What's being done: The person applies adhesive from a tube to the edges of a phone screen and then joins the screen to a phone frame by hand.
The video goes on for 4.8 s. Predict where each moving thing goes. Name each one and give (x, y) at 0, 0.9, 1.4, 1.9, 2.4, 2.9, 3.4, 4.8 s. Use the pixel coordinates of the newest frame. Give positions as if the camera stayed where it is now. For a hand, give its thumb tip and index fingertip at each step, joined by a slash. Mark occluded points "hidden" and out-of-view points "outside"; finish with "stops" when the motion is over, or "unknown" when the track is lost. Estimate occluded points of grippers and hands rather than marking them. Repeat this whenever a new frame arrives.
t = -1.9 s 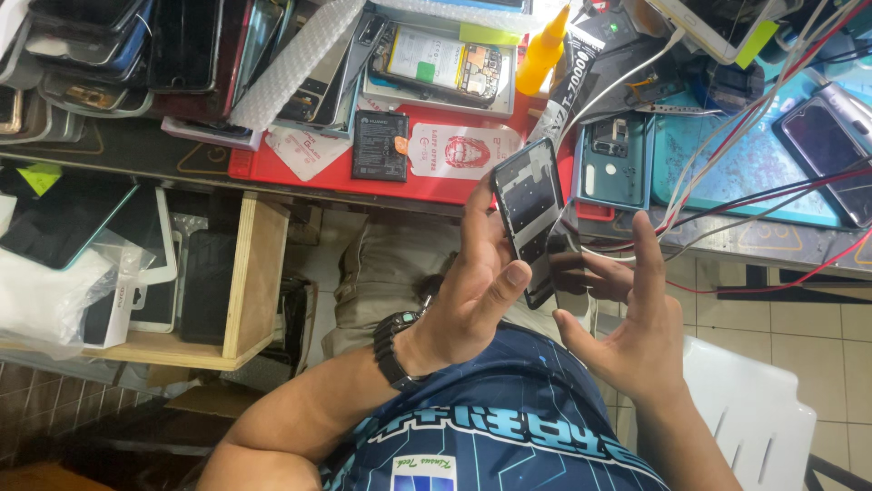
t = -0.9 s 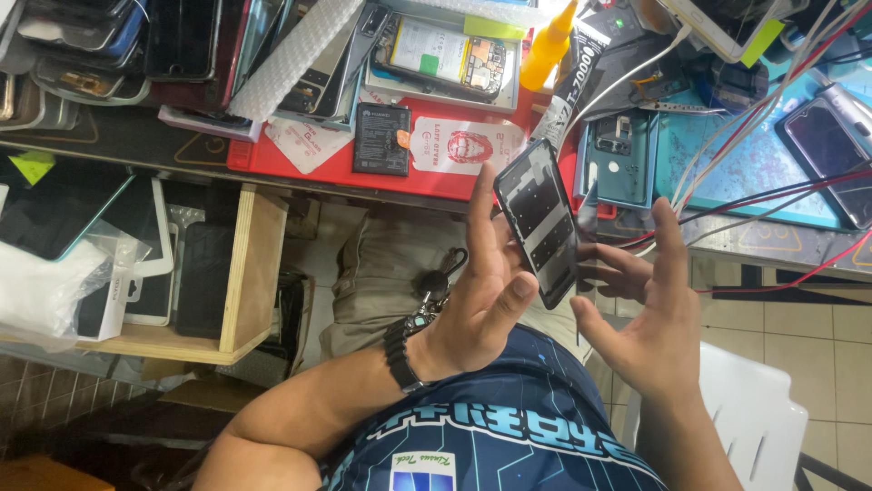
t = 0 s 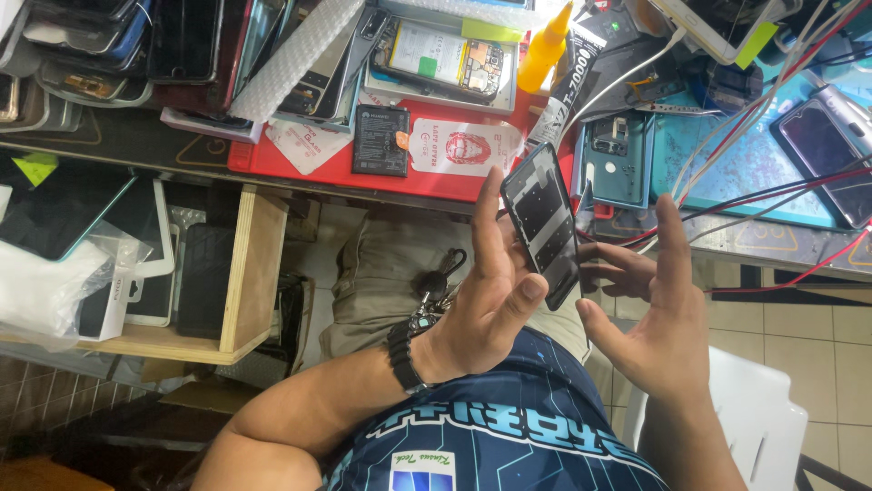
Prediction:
phone frame with exposed internals: (541, 222) (539, 221) (539, 222) (546, 229) (545, 223) (554, 228) (552, 232) (534, 249)
black phone screen: (586, 243) (587, 235) (594, 245) (582, 242) (570, 235) (561, 229) (556, 232) (534, 249)
left hand: (533, 283)/(488, 171) (529, 290)/(483, 170) (525, 273)/(482, 164) (539, 284)/(498, 171) (532, 293)/(507, 178) (530, 302)/(506, 181) (528, 304)/(506, 186) (529, 265)/(501, 202)
right hand: (581, 303)/(672, 193) (582, 295)/(690, 190) (595, 307)/(698, 185) (578, 297)/(683, 187) (551, 284)/(673, 190) (547, 282)/(633, 193) (540, 285)/(567, 219) (524, 296)/(542, 236)

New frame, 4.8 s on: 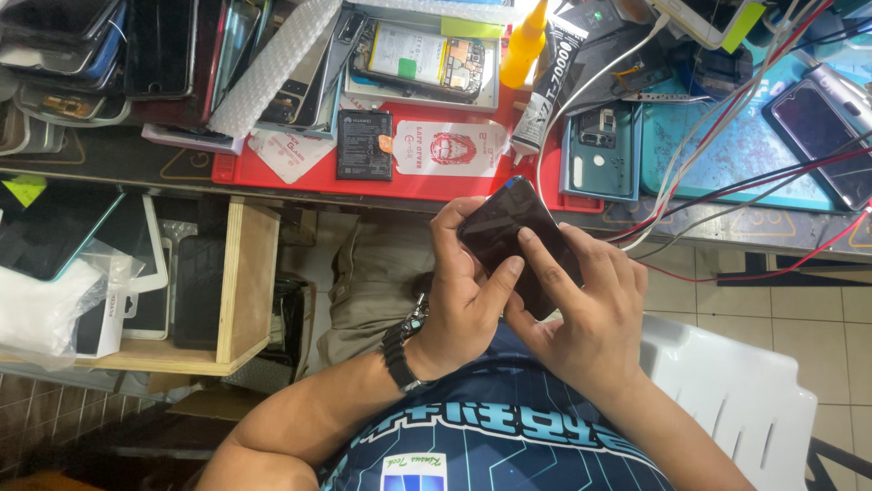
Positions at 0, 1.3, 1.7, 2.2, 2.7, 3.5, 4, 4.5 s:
phone frame with exposed internals: (519, 245) (533, 240) (554, 236) (560, 243) (561, 246) (554, 246) stops
black phone screen: (519, 245) (533, 240) (554, 236) (560, 243) (561, 246) (554, 246) stops
left hand: (515, 262)/(483, 200) (506, 218)/(494, 160) (543, 267)/(527, 167) (562, 301)/(541, 166) (566, 310)/(538, 165) (553, 313)/(535, 160) (545, 319)/(547, 157) (543, 324)/(584, 215)
right hand: (513, 293)/(525, 232) (610, 251)/(553, 202) (631, 252)/(568, 195) (627, 257)/(566, 198) (627, 263)/(568, 203) (619, 266)/(563, 205) (603, 277)/(561, 208) (597, 286)/(566, 217)

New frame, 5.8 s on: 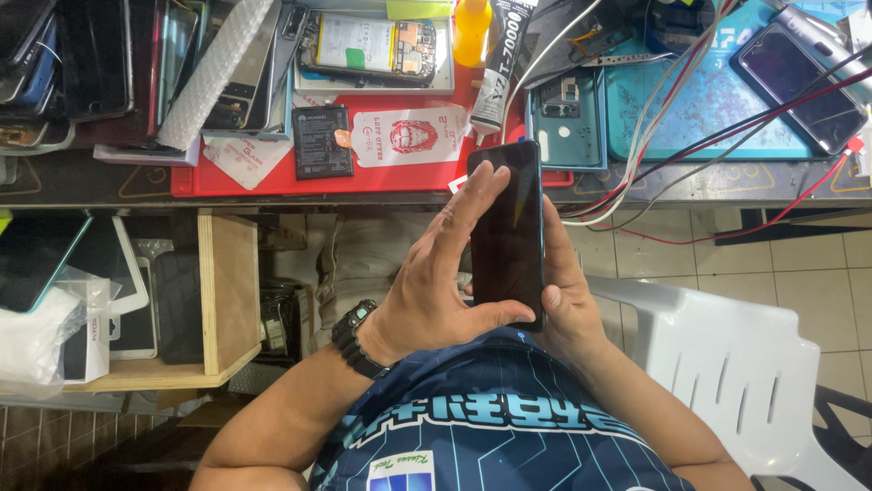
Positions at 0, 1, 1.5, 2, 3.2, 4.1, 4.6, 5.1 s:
phone frame with exposed internals: (507, 233) (509, 228) (510, 235) (498, 255) (474, 229) (506, 232) (505, 240) (512, 244)
black phone screen: (507, 233) (509, 228) (510, 235) (498, 255) (474, 229) hidden hidden hidden
left hand: (531, 324)/(480, 168) (456, 212)/(447, 201) (449, 206)/(438, 209) (468, 220)/(468, 187) (448, 199)/(442, 179) (487, 248)/(459, 181) (482, 256)/(460, 185) (489, 270)/(469, 198)
right hand: (550, 291)/(540, 201) (560, 248)/(538, 191) (558, 256)/(541, 202) (526, 288)/(541, 228) (456, 303)/(498, 244) (548, 263)/(517, 214) (500, 275)/(512, 223) (500, 258)/(508, 221)

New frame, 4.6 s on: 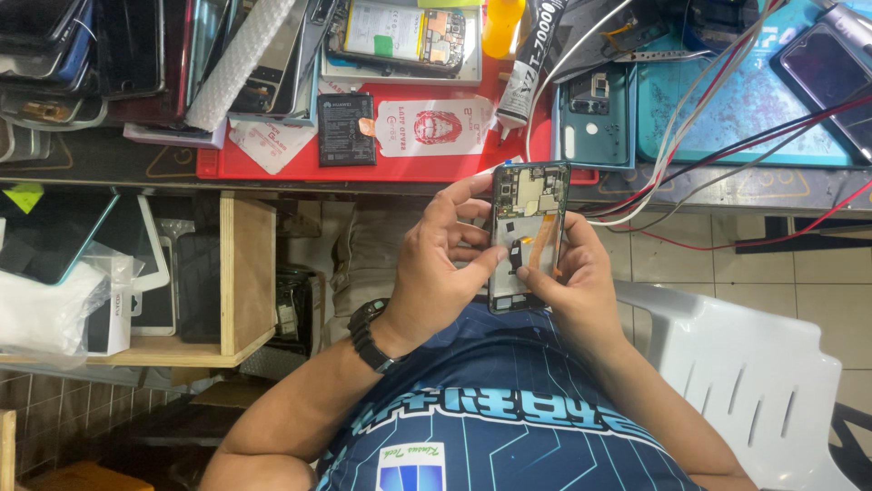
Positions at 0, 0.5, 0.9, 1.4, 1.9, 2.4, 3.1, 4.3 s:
phone frame with exposed internals: (527, 236) (534, 241) (536, 246) (539, 248) (524, 244) (524, 243) (522, 245) (536, 252)
left hand: (503, 251)/(485, 177) (509, 266)/(494, 191) (515, 273)/(504, 199) (516, 276)/(502, 207) (500, 243)/(499, 224) (503, 234)/(495, 224) (503, 234)/(492, 219) (515, 269)/(504, 218)
right hand: (520, 272)/(535, 219) (521, 254)/(531, 217) (524, 245)/(528, 221) (524, 248)/(533, 227) (529, 246)/(532, 220) (528, 246)/(534, 217) (528, 254)/(533, 214) (520, 257)/(532, 239)

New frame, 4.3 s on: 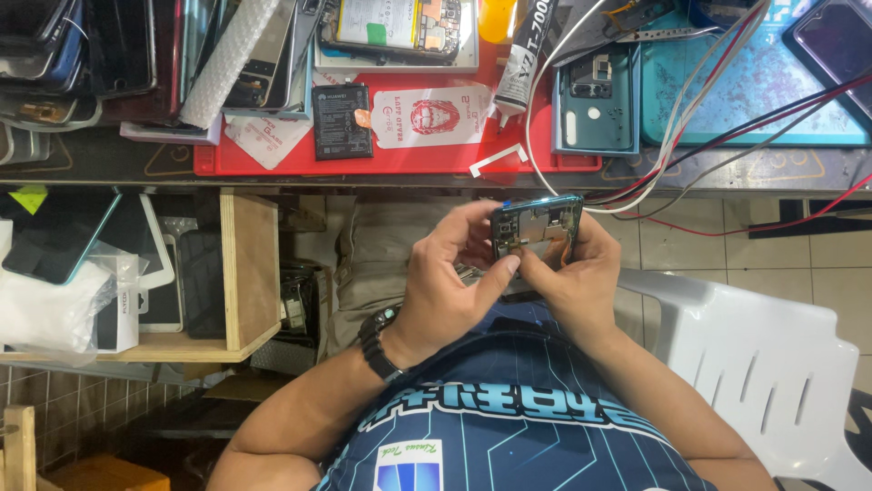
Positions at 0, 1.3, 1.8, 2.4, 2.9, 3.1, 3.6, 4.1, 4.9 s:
phone frame with exposed internals: (534, 243) (515, 256) (510, 261) (495, 268) (495, 271) (492, 271) (489, 269) (487, 272) (484, 278)
left hand: (512, 261)/(499, 209) (496, 274)/(495, 243) (491, 272)/(492, 251) (482, 283)/(485, 259) (480, 281)/(483, 258) (478, 282)/(480, 263) stops
right hand: (519, 248)/(531, 230) (508, 268)/(536, 258) (507, 274)/(535, 261) (501, 280)/(529, 264) (500, 284)/(523, 266) (498, 284)/(524, 268) (496, 283)/(523, 269) (498, 285)/(522, 271) (498, 292)/(518, 273)

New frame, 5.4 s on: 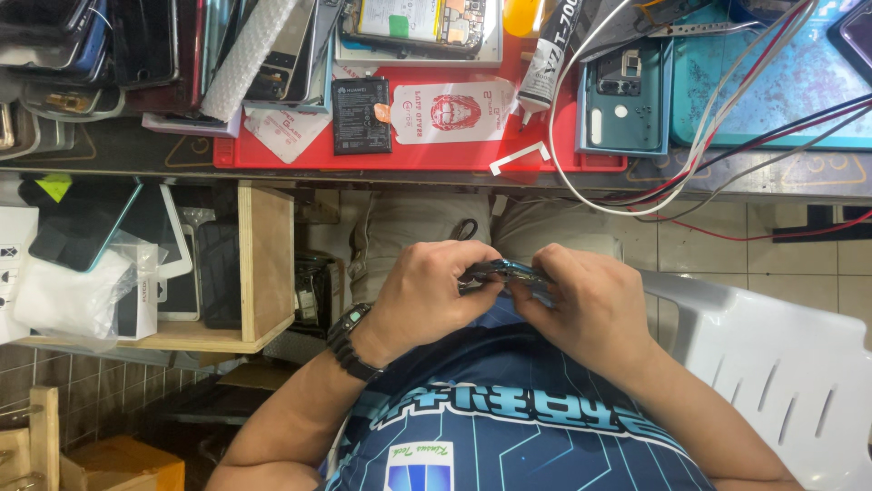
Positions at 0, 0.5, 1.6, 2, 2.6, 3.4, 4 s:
phone frame with exposed internals: (504, 276) (503, 251) (528, 214) (534, 216) (529, 222) (520, 251) (509, 257)
black battery with orange tab: (361, 116) (361, 116) (375, 161) (506, 241) (508, 245) (509, 277) (500, 286)
left hand: (497, 287)/(501, 264) (500, 274)/(497, 247) (393, 204)/(357, 159) (512, 280)/(492, 225) (520, 286)/(485, 246) (524, 260)/(521, 230) (519, 262)/(521, 236)
right hand: (513, 289)/(542, 274) (520, 279)/(535, 243) (553, 231)/(554, 190) (548, 241)/(558, 192) (553, 247)/(548, 206) (531, 272)/(537, 216) (523, 285)/(530, 226)

